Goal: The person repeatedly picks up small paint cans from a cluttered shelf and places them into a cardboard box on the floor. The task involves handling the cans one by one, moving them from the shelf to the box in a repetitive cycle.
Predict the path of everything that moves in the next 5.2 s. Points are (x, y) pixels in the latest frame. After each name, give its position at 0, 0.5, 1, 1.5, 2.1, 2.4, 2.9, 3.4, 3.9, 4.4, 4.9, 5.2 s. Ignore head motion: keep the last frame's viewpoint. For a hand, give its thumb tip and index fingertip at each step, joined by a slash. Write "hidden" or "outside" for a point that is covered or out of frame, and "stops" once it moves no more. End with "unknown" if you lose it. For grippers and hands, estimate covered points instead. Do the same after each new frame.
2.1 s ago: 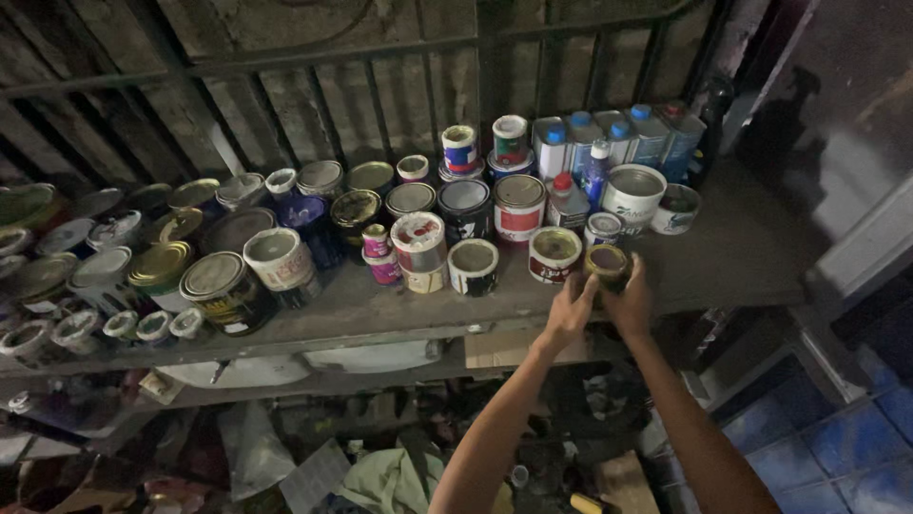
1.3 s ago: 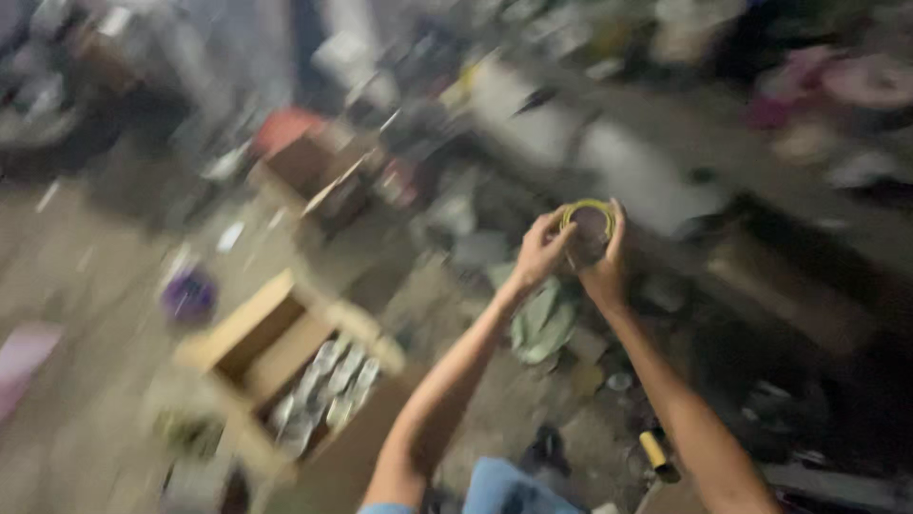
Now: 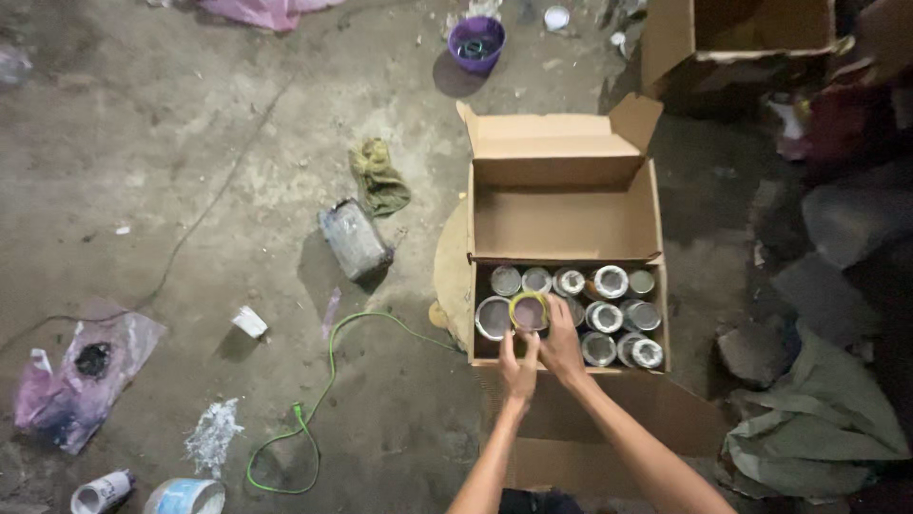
small can with yellow rim: (529, 313) (511, 292) (513, 291) (541, 296) stops
black can with white rim: hidden hidden hidden hidden hidden hidden hidden hidden hidden outside (577, 369) (545, 341)
left hand: (534, 337)/(514, 326) (524, 310)/(494, 301) (517, 311)/(492, 305) (582, 378)/(561, 365) outside unknown
right hand: (526, 332)/(543, 296) (511, 314)/(526, 278) (517, 312)/(538, 271) (603, 378)/(628, 352) unknown

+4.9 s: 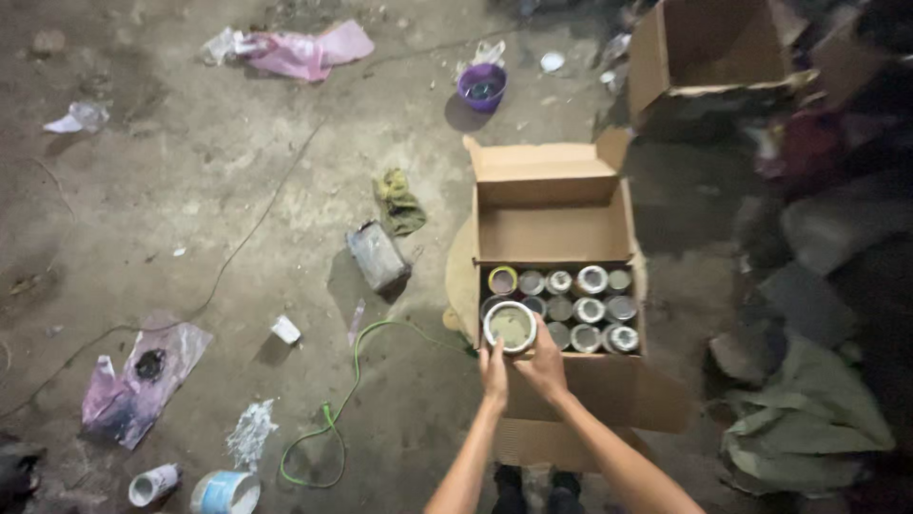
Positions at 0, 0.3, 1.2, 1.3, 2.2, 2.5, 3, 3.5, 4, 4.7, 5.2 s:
black can with white rim: (509, 328) (500, 317) (499, 314) (499, 318) hidden hidden hidden hidden hidden (527, 367) (527, 367)
left hand: (497, 337)/(493, 325) (497, 330)/(485, 323) (510, 332)/(481, 322) (511, 337)/(484, 326) (839, 401)/(820, 391) outside unknown
right hand: (511, 350)/(533, 304) (493, 338)/(518, 307) (510, 333)/(521, 310) (512, 337)/(522, 311) outside unknown

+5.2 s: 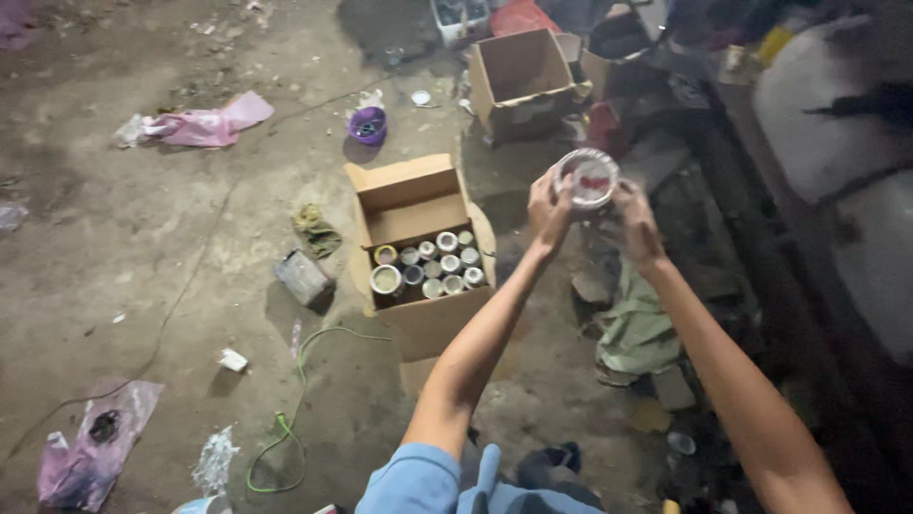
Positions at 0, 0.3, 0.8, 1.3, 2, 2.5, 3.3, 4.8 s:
can with red-and-white lid: (586, 180) (463, 205) (379, 265) (379, 267) (376, 263) (382, 268) hidden hidden
left hand: (568, 179)/(559, 165) (447, 205)/(445, 193) (369, 266)/(365, 258) (368, 271)/(364, 266) (369, 270)/(367, 264) (376, 274)/(374, 268) (498, 268)/(485, 255) outside
right hand: (622, 188)/(616, 175) (476, 207)/(481, 195) (387, 263)/(394, 250) (390, 271)/(395, 262) (389, 266)/(395, 259) (394, 268)/(399, 260) (556, 275)/(553, 278) outside

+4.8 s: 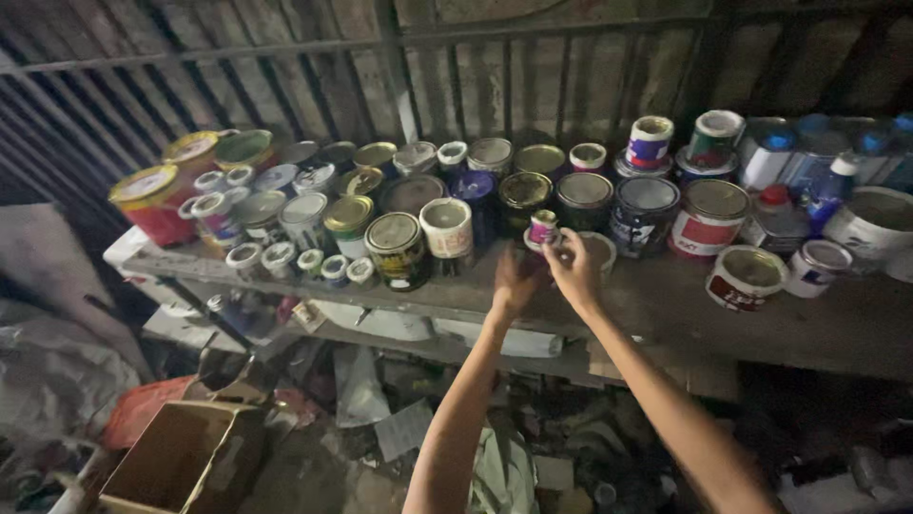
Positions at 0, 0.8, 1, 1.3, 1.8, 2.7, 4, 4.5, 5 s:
tiny pink can with metal lid: (542, 227) (544, 227) (504, 269) outside outside outside outside outside outside
left hand: (545, 272)/(511, 242) (546, 257)/(529, 214) (503, 285)/(490, 245) (368, 460)/(338, 439) outside outside outside outside outside
right hand: (545, 249)/(558, 231) (537, 238)/(553, 226) (503, 264)/(517, 257) (365, 458)/(366, 420) outside outside outside outside outside

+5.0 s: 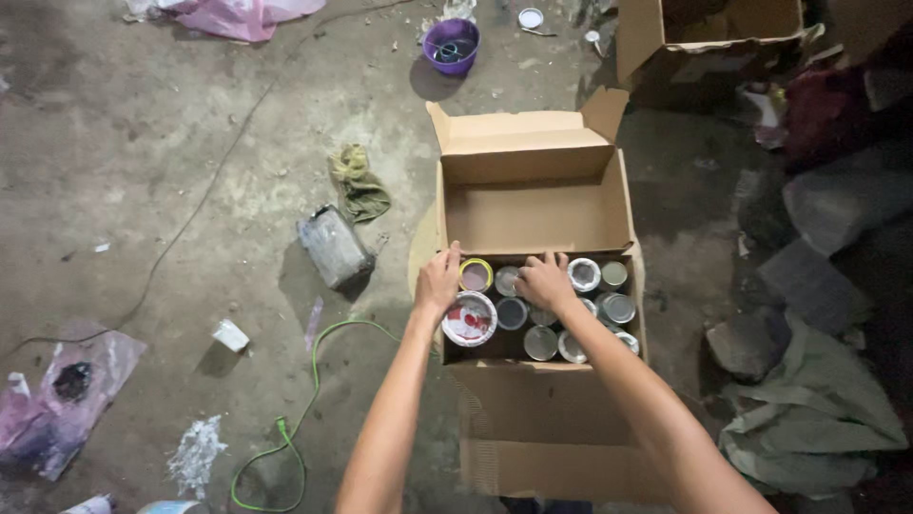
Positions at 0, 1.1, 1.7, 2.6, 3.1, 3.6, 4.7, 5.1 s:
left hand: (454, 246)/(461, 256) (512, 295)/(506, 276) (508, 289)/(505, 275) (660, 282)/(652, 261) unknown
right hand: (518, 284)/(522, 270) (519, 294)/(521, 264) (518, 299)/(520, 267) (711, 293)/(712, 276) unknown

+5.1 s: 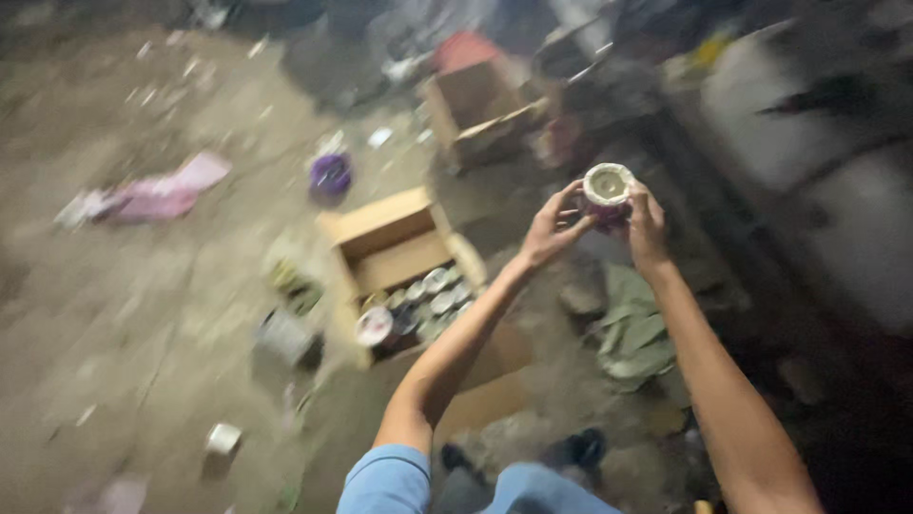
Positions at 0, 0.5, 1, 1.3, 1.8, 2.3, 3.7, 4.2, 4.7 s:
small pink can with white rim: (608, 193) (407, 340) (407, 350) (404, 349) (407, 347) (411, 358) (408, 353) stops
left hand: (592, 218)/(580, 178) (392, 347)/(387, 337) (393, 357)/(389, 348) (397, 352)/(389, 350) (403, 353)/(403, 355) (403, 357)/(406, 364) (416, 361)/(403, 352) (406, 364)/(401, 363) (404, 371)/(396, 358)
right hand: (644, 191)/(622, 181) (414, 328)/(409, 329) (412, 343)/(409, 335) (412, 346)/(408, 335) (410, 342)/(408, 336) (406, 348)/(409, 345) (413, 355)/(403, 336) (415, 356)/(406, 336) (420, 362)/(417, 343)

